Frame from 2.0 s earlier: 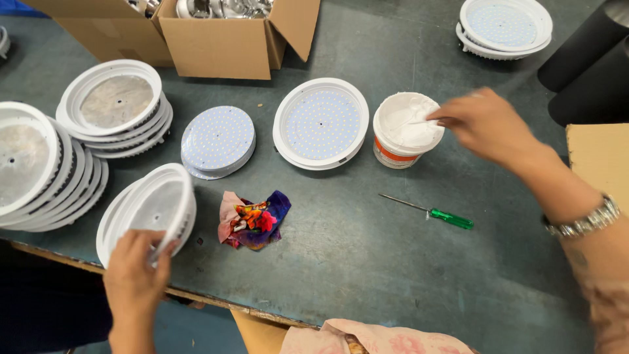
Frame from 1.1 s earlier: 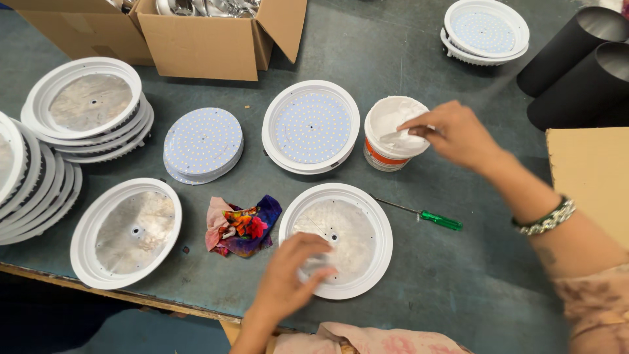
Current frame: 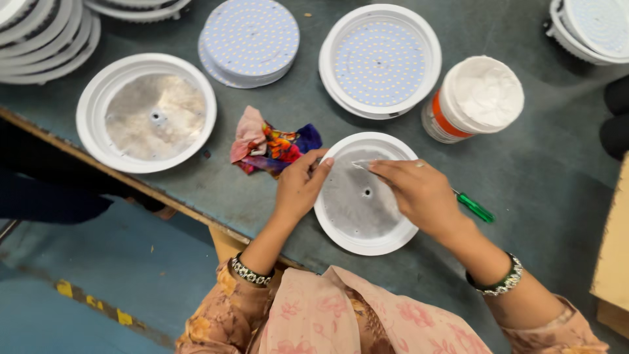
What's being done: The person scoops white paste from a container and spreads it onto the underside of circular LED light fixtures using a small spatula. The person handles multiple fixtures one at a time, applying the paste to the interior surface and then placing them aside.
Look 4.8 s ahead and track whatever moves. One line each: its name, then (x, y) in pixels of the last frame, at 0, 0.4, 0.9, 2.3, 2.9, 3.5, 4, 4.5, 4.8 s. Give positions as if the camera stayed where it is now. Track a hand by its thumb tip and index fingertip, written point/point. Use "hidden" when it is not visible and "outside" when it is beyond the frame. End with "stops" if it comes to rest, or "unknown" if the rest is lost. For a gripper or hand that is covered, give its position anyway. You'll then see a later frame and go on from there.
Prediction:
small metal spatula: (368, 165) (358, 186) (381, 176) (338, 188) (339, 222) (379, 214) (385, 180) (365, 166) (395, 208)
left hand: (329, 161)/(330, 152) (326, 164)/(326, 156) (324, 162)/(326, 152) stops
right hand: (386, 180)/(373, 166) (382, 215)/(358, 198) (403, 196)/(388, 180) (358, 203)/(340, 190) (369, 239)/(340, 229) (411, 222)/(387, 224) (420, 190)/(395, 183) (383, 181)/(367, 168) (413, 223)/(393, 207)

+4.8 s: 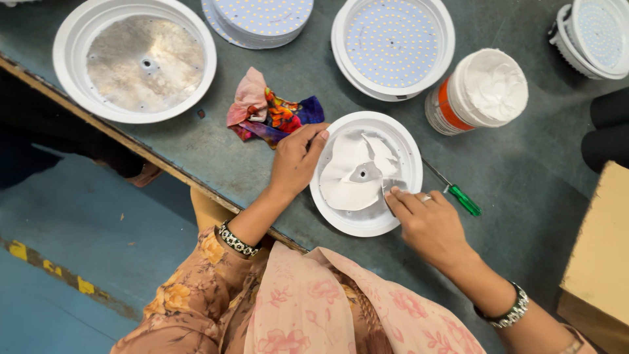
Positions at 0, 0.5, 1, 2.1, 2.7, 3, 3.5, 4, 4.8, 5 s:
small metal spatula: (392, 191) (360, 136) (357, 185) (371, 213) (383, 185) (379, 198) (353, 176) (373, 162) (354, 213) (362, 198)
right hand: (407, 208)/(390, 190) (372, 149)/(360, 136) (375, 197)/(353, 183) (388, 233)/(370, 214) (405, 200)/(382, 187) (403, 206)/(383, 192) (362, 193)/(348, 179) (394, 174)/(373, 167) (366, 228)/(350, 211) (381, 209)/(366, 196)

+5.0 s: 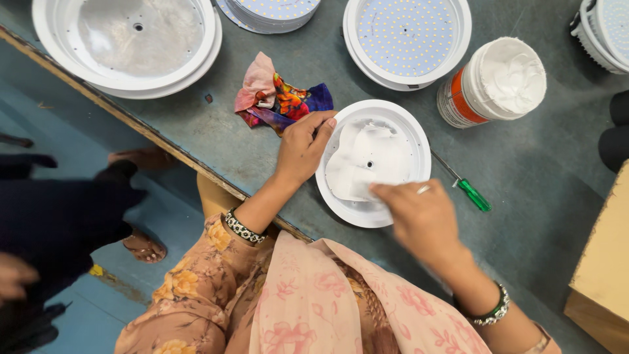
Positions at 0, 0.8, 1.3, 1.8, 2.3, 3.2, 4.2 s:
round white light fixture housing: (372, 163) (370, 170) (387, 188) (384, 190) (384, 193) (383, 189) (384, 175)
small metal spatula: (371, 190) (430, 162) (406, 151) (394, 174) (379, 174) (402, 212) (453, 185)
left hand: (331, 121)/(335, 116) (344, 124)/(338, 113) (345, 211)/(333, 209) (342, 183)/(331, 173) (341, 183)/(336, 161) (338, 181)/(334, 159) (335, 159)/(325, 140)
right hand: (389, 202)/(374, 188) (431, 166)/(428, 152) (419, 161)/(411, 150) (402, 186)/(394, 171) (396, 196)/(378, 180) (425, 225)/(405, 212) (459, 188)/(457, 177)

